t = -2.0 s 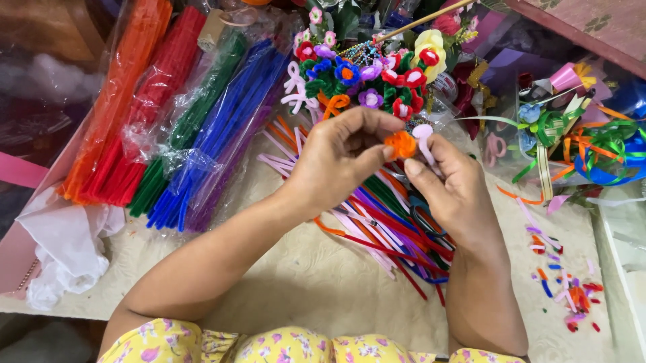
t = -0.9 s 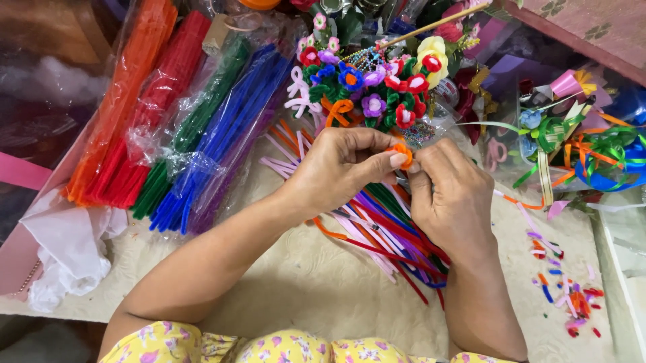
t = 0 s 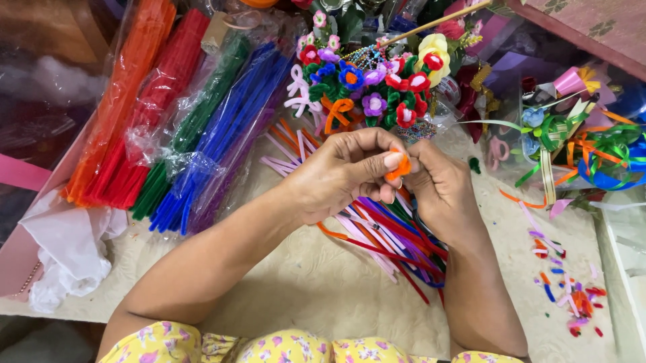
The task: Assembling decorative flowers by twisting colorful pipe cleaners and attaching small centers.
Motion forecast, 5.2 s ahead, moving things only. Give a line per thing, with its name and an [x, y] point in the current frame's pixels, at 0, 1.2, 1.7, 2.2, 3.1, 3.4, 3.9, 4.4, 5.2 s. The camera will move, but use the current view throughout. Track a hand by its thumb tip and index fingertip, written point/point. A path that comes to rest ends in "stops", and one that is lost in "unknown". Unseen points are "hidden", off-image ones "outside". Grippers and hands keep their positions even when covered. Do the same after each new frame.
orange pipe cleaner flower: [400, 166] [393, 169] [406, 168] [398, 169] [398, 163] [397, 166] [410, 183] [406, 181] [418, 170]
coiled pink pipe cleaner flower center: [394, 161] [388, 172] [404, 171] [393, 171] [396, 165] [392, 169] [404, 185] [401, 184] [419, 172]
left hand: [397, 157]/[405, 156] [409, 185]/[416, 170] [409, 193]/[429, 155] [401, 170]/[411, 160] [400, 173]/[419, 151] [398, 173]/[410, 162] [404, 188]/[415, 185] [405, 185]/[418, 181] [403, 166]/[424, 161]
right hand: [408, 156]/[399, 176] [403, 169]/[386, 175] [411, 175]/[393, 153] [401, 169]/[379, 171] [403, 168]/[384, 154] [445, 158]/[428, 146] unknown

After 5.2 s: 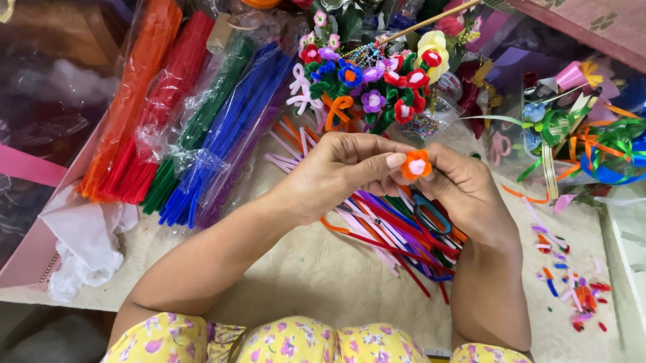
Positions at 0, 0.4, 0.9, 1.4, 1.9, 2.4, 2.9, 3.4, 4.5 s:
orange pipe cleaner flower: [416, 165] [407, 175] [409, 180] [412, 168] [406, 166] [413, 173] [409, 190] [413, 189] [404, 180]
coiled pink pipe cleaner flower center: [417, 167] [403, 177] [408, 181] [407, 170] [410, 170] [412, 171] [406, 187] [409, 188] [404, 180]
left hand: [400, 161]/[421, 156] [412, 180]/[418, 161] [409, 182]/[416, 168] [403, 172]/[414, 150] [396, 166]/[409, 154] [406, 164]/[426, 158] [408, 184]/[419, 179] [409, 189]/[421, 178] [415, 190]/[419, 171]
right hand: [420, 170]/[404, 174] [416, 173]/[413, 195] [416, 170]/[418, 198] [416, 165]/[419, 193] [415, 170]/[420, 194] [425, 167]/[428, 195] [417, 178]/[416, 196] [421, 177]/[416, 197] [417, 177]/[413, 191]

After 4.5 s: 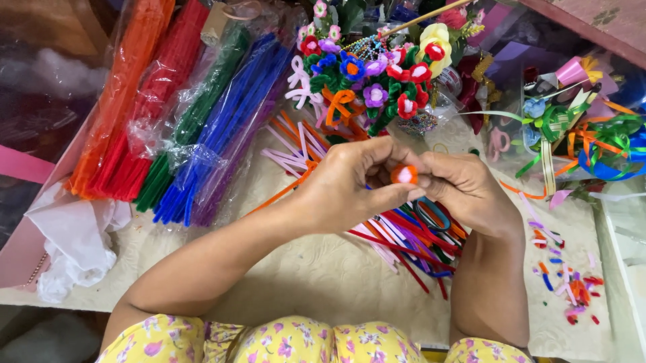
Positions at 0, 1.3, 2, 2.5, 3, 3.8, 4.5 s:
orange pipe cleaner flower: [405, 175] [406, 165] [401, 166] [404, 166] [402, 167] [397, 156] [402, 159]
coiled pink pipe cleaner flower center: [405, 175] [403, 165] [400, 163] [404, 164] [401, 167] [396, 157] [402, 158]
left hand: [417, 186]/[421, 167] [408, 165]/[421, 158] [402, 165]/[409, 165] [407, 164]/[414, 165] [397, 152]/[420, 158] [399, 158]/[417, 151] [399, 162]/[420, 150]
right hand: [417, 173]/[413, 187] [410, 165]/[411, 180] [476, 278]/[467, 262] [469, 285]/[456, 266] [442, 185]/[433, 165] [405, 165]/[386, 142] [406, 168]/[387, 142]

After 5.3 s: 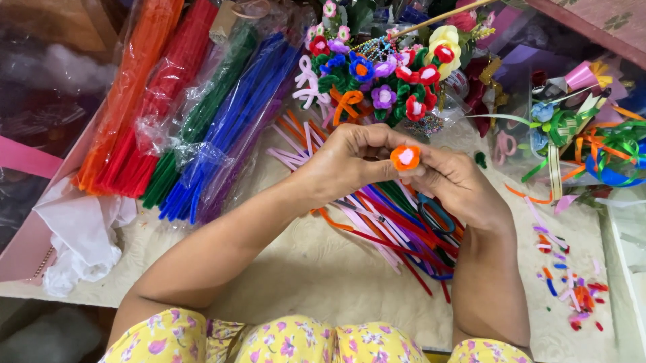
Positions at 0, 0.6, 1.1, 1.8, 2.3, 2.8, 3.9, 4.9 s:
orange pipe cleaner flower: [406, 157] [398, 164] [386, 177] [349, 196] [349, 199] [367, 170] [349, 174] [360, 188]
coiled pink pipe cleaner flower center: [406, 156] [399, 163] [387, 175] [348, 195] [350, 198] [366, 169] hidden hidden
orange pipe cleaner flower without center: [319, 212] [319, 212] [319, 212] hidden hidden [314, 208] [314, 179] hidden
blue and black scissors: [431, 209] [431, 209] [431, 209] [431, 209] [431, 209] [431, 209] [431, 209] [427, 191]
left hand: [422, 173]/[430, 147] [408, 179]/[415, 163] [353, 199]/[359, 177] [361, 206]/[359, 194] [359, 205]/[359, 204] [324, 188]/[322, 181] [312, 178]/[325, 167] [351, 182]/[359, 179]
right hand: [418, 165]/[395, 144] [408, 174]/[388, 158] [397, 190]/[385, 199] [357, 208]/[360, 217] [352, 211]/[353, 217] [378, 191]/[377, 191] [397, 183]/[392, 178] [437, 211]/[445, 185]

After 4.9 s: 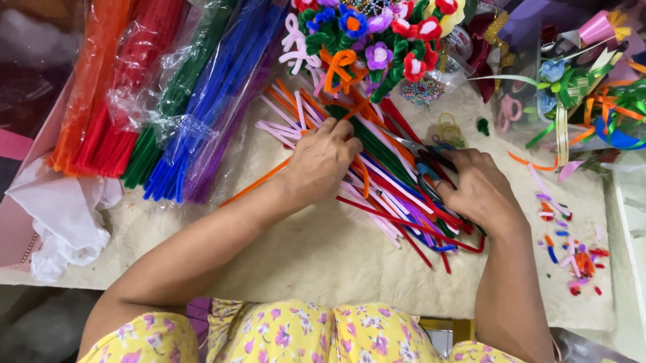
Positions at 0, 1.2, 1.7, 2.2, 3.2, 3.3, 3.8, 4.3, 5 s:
orange pipe cleaner flower: [355, 161] [352, 182] [362, 196] [364, 207] [364, 211] [363, 211] [361, 205] [353, 196] [346, 167]
coiled pink pipe cleaner flower center: hidden [361, 177] [374, 186] [378, 198] [381, 202] [380, 202] [378, 196] [372, 185] hidden
blue and black scissors: [426, 159] [511, 226] [424, 226] [419, 226] [418, 227] [418, 227] [416, 222] [410, 215] [440, 219]
short pink pipe cleaner piece: hidden [430, 152] [456, 158] [452, 179] [457, 188] [456, 184] [446, 172] [399, 177] [399, 177]
left hand: [346, 156]/[355, 152] [368, 178]/[361, 186] [378, 190]/[370, 191] [381, 201]/[376, 204] [383, 205]/[380, 205] [383, 205]/[380, 205] [380, 198]/[378, 199] [371, 189]/[368, 188] [347, 143]/[367, 138]
right hand: [436, 182]/[444, 155] [493, 247]/[496, 230] [417, 255]/[419, 234] [412, 253]/[417, 229] [410, 253]/[417, 231] [409, 252]/[417, 232] [408, 248]/[417, 234] [401, 241]/[408, 230] [456, 250]/[420, 236]

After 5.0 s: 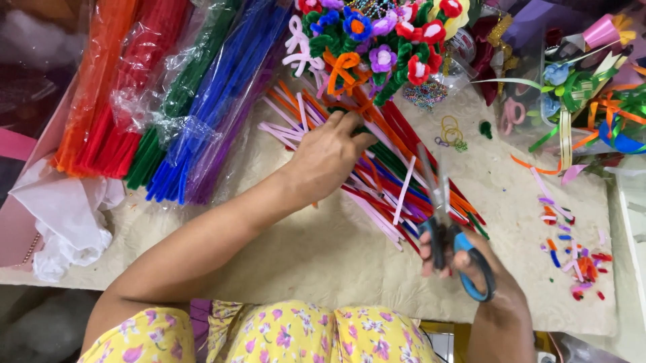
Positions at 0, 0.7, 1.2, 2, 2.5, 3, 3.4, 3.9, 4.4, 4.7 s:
orange pipe cleaner flower: [350, 166] [344, 139] stops
blue and black scissors: [444, 222] [435, 174] stops
short pink pipe cleaner piece: [404, 190] [419, 176] [377, 170] [366, 166] [353, 166] [355, 172] [355, 173] [358, 177] [360, 176] [351, 165]
left hand: [351, 144]/[371, 140] [380, 190]/[384, 204] [374, 176]/[377, 159] [353, 163]/[358, 159] [348, 155]/[345, 156] [356, 161]/[363, 154] [355, 161]/[358, 157] [352, 178]/[350, 181] [353, 176]/[353, 178] [352, 152]/[353, 154]
right hand: [459, 253]/[423, 238] [437, 191]/[459, 191] [392, 171]/[394, 177] [387, 165]/[386, 177] [368, 180]/[367, 188] [372, 176]/[372, 192] [370, 178]/[369, 191] [386, 178]/[387, 187] [383, 177]/[384, 185] [369, 174]/[366, 182]

